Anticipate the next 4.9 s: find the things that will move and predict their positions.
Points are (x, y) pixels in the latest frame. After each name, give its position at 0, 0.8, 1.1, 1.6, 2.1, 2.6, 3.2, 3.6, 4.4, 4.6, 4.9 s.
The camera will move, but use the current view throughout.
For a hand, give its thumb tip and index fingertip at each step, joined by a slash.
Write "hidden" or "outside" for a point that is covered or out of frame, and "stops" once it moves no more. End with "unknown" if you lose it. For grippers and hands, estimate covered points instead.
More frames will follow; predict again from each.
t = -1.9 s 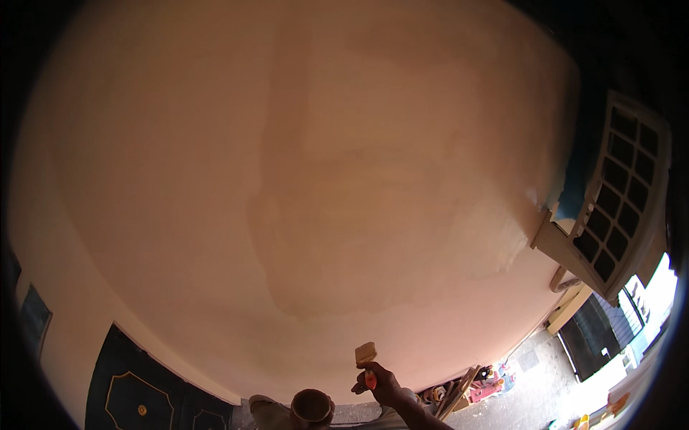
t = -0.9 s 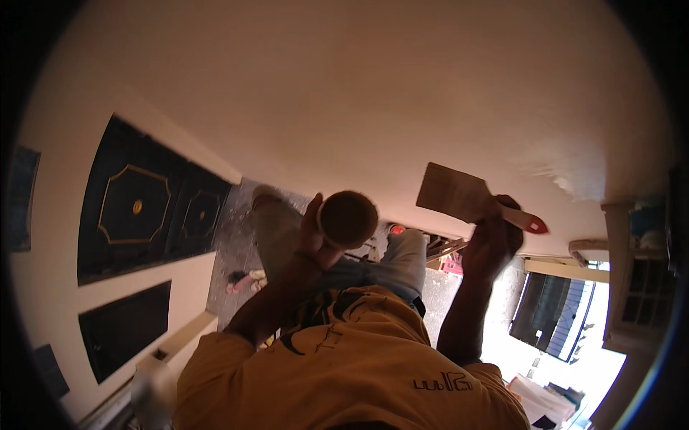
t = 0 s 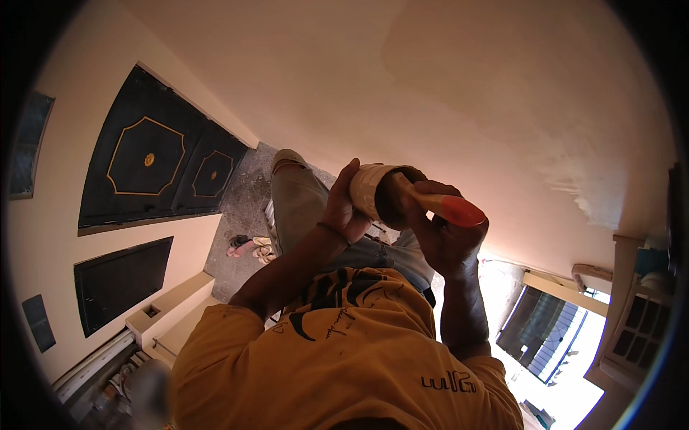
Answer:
paintbrush with red-tipped wooden handle: (418, 196) (453, 197) (445, 190) (553, 165) (611, 134) hidden hidden (575, 87) (599, 57) hidden (581, 27)
small round paint container: (381, 195) (378, 189) (376, 187) (386, 186) (357, 194) (350, 191) (350, 198) stops
left hand: (354, 161)/(382, 165) (349, 158)/(379, 162) (351, 160)/(385, 162) (369, 160)/(392, 166) (342, 174)/(367, 179) (334, 172)/(360, 174) (334, 175)/(358, 179) (336, 176)/(361, 181) (329, 177)/(358, 181) stops
right hand: (407, 200)/(415, 194) (465, 196)/(476, 187) (469, 192)/(463, 186) (563, 186)/(561, 175) (598, 143)/(608, 131) unknown

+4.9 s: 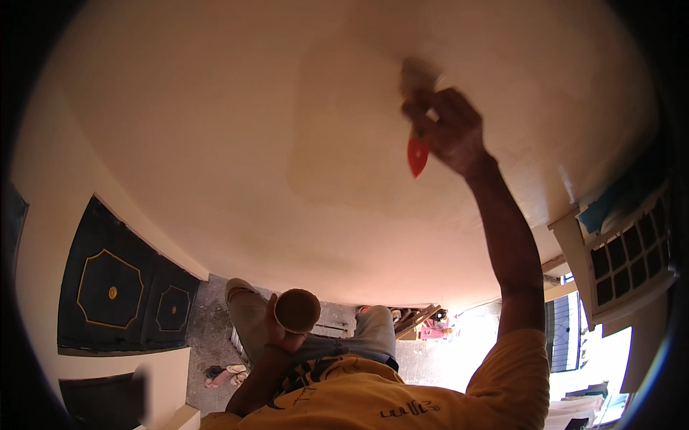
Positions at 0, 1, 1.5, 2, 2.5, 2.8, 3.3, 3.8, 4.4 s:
paintbrush with red-tipped wooden handle: (419, 103) (459, 50) (405, 166) (442, 157) (472, 113) (377, 185) (381, 274) (329, 292) (365, 294)
small round paint container: (296, 312) (294, 313) (295, 314) (292, 319) (295, 320) (299, 317) (309, 299) (314, 298) (322, 294)
left hand: (273, 296)/(294, 293) (267, 302)/(292, 297) (271, 298)/(293, 295) (265, 304)/(290, 299) (272, 303)/(294, 300) (270, 302)/(297, 298) (277, 285)/(305, 281) (286, 279)/(313, 276) (293, 276)/(323, 274)
right hand: (432, 104)/(424, 99) (484, 64)/(469, 48) (407, 179)/(399, 176) (437, 171)/(435, 164) (455, 104)/(456, 98) (379, 198)/(374, 193) (383, 274)/(393, 260) (321, 298)/(323, 287) (357, 298)/(359, 294)

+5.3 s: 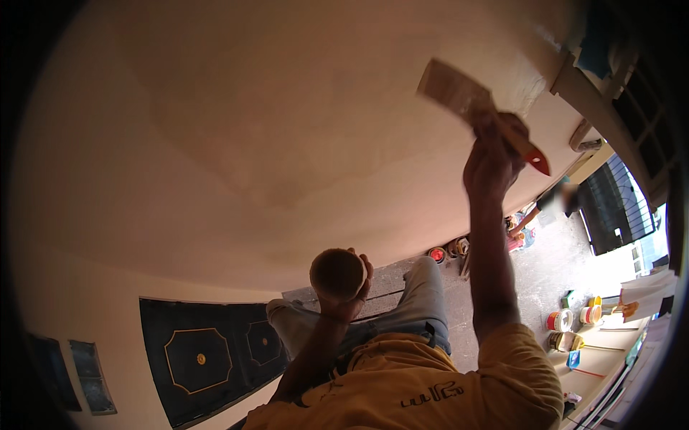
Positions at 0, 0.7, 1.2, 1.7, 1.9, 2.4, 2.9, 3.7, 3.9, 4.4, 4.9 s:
paintbrush with red-tipped wooden handle: (478, 110) (488, 45) (422, 104) (410, 96) (422, 64) (415, 58) outside (446, 115) (479, 80) (439, 150) (447, 111)
small round paint container: (338, 275) (332, 296) (335, 297) (338, 296) (334, 294) (336, 293) (331, 295) (338, 300) stops
left hand: (319, 262)/(343, 253) (317, 286)/(337, 276) (318, 287)/(341, 277) (319, 287)/(340, 277) (316, 285)/(337, 276) (316, 284)/(337, 275) (314, 288)/(336, 279) (318, 288)/(342, 280) stops
right hand: (487, 121)/(499, 116) (480, 50)/(478, 45) (427, 117)/(420, 111) (410, 106)/(408, 102) (426, 83)/(420, 68) (421, 68)/(412, 66) (511, 1)/outside (448, 132)/(447, 128) (478, 87)/(477, 82) (440, 161)/(436, 155) (441, 127)/(440, 122)

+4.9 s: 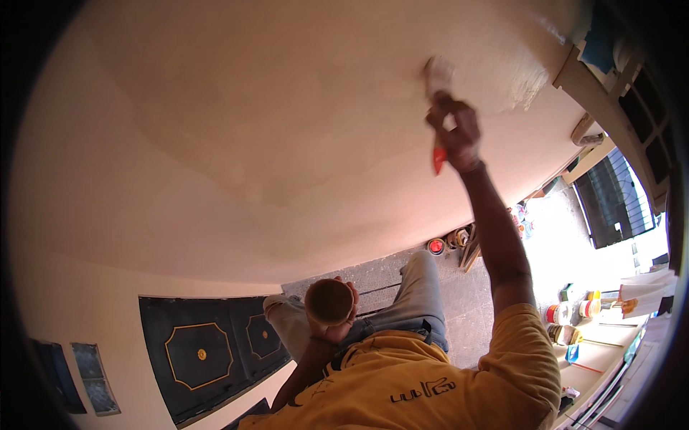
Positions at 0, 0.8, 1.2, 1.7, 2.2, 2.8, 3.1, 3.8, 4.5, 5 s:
paintbrush with red-tipped wooden handle: (439, 103) (458, 109) (419, 197) (348, 279) (333, 285) (365, 257) (376, 251) (412, 128) (454, 107) (408, 159)
small round paint container: (329, 302) (324, 306) (326, 300) (338, 282) (339, 286) (339, 279) (340, 278) (326, 302) (321, 307) (316, 310)
left hand: (309, 292)/(334, 281) (303, 300)/(330, 286) (303, 292)/(322, 281) (308, 271)/(336, 259) (311, 276)/(333, 265) (307, 271)/(331, 259) (308, 272)/(332, 258) (306, 291)/(322, 283) (301, 297)/(324, 286) (293, 299)/(317, 287)
right hand: (433, 121)/(432, 115) (453, 121)/(451, 115) (422, 196)/(429, 189) (349, 283)/(351, 272) (332, 293)/(330, 283) (366, 255)/(371, 242) (392, 240)/(385, 238) (405, 144)/(404, 139) (446, 115)/(446, 112) (414, 166)/(410, 167)

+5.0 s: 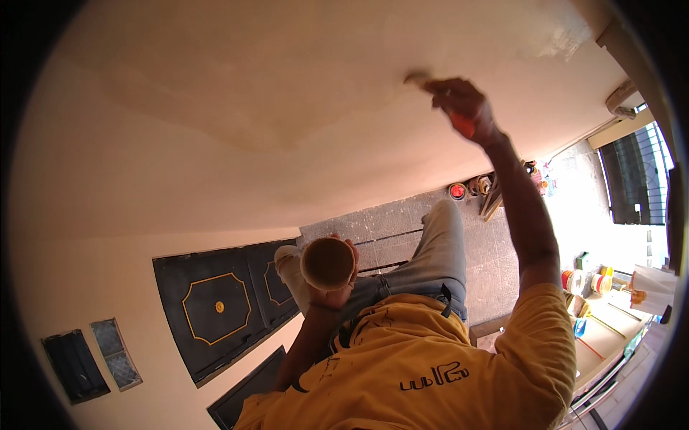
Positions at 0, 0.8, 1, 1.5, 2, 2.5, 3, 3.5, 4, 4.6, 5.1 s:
paintbrush with red-tipped wooden handle: (437, 95) (503, 55) (494, 76) (511, 62) (461, 113) (501, 64) (567, 68) (518, 93) (489, 101) (502, 84) (464, 184)
small round paint container: (328, 264) (329, 262) (335, 262) (335, 262) (336, 262) (339, 261) (332, 263) (335, 258) (336, 261) (337, 251) (335, 245)
left hand: (303, 252)/(330, 238) (308, 245)/(337, 232) (315, 248)/(343, 233) (313, 241)/(344, 230) (317, 240)/(348, 229) (321, 241)/(351, 230) (315, 242)/(346, 232) (320, 238)/(350, 227) (321, 240)/(351, 228) (325, 236)/(351, 224) (319, 245)/(347, 224)
right hand: (444, 104)/(439, 104) (501, 63)/(502, 59) (488, 95)/(488, 89) (512, 68)/(513, 68) (461, 125)/(461, 124) (492, 76)/(492, 73) (558, 70)/(559, 67) (518, 100)/(519, 101) (484, 111)/(483, 109) (495, 93)/(496, 89) (471, 179)/(471, 176)

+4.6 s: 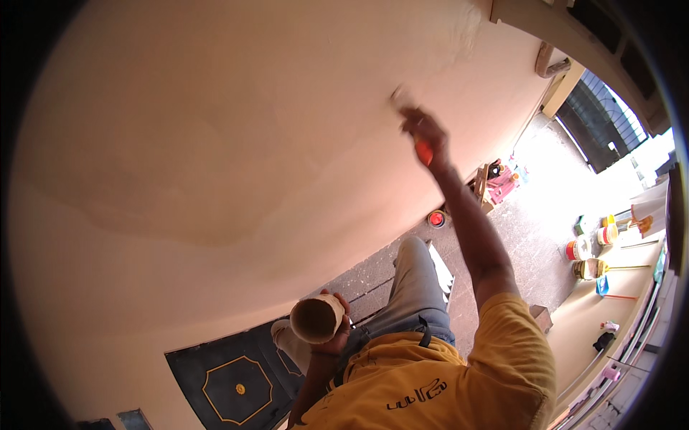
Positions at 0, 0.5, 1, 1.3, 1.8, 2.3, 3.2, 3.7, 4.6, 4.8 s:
paintbrush with red-tipped wooden handle: (411, 118) (411, 224) (338, 292) (309, 312) (311, 316) (323, 291) (308, 317) (333, 283) (288, 166) (315, 175)
small round paint container: (317, 319) (313, 315) (329, 300) (326, 302) (328, 305) (325, 303) (327, 306) (318, 302) (326, 311) (326, 320)
left hand: (302, 309)/(322, 293) (299, 319)/(318, 294) (299, 299)/(316, 284) (294, 300)/(315, 282) (298, 303)/(316, 287) (295, 303)/(314, 284) (299, 303)/(316, 289) (292, 298)/(309, 280) (298, 314)/(313, 297) (299, 320)/(315, 306)
right hand: (409, 130)/(406, 127) (415, 217)/(416, 214) (340, 290)/(339, 275) (307, 316)/(306, 306) (308, 321)/(306, 314) (320, 290)/(327, 276) (312, 324)/(305, 314) (337, 279)/(340, 269) (291, 181)/(283, 176) (322, 192)/(312, 190)

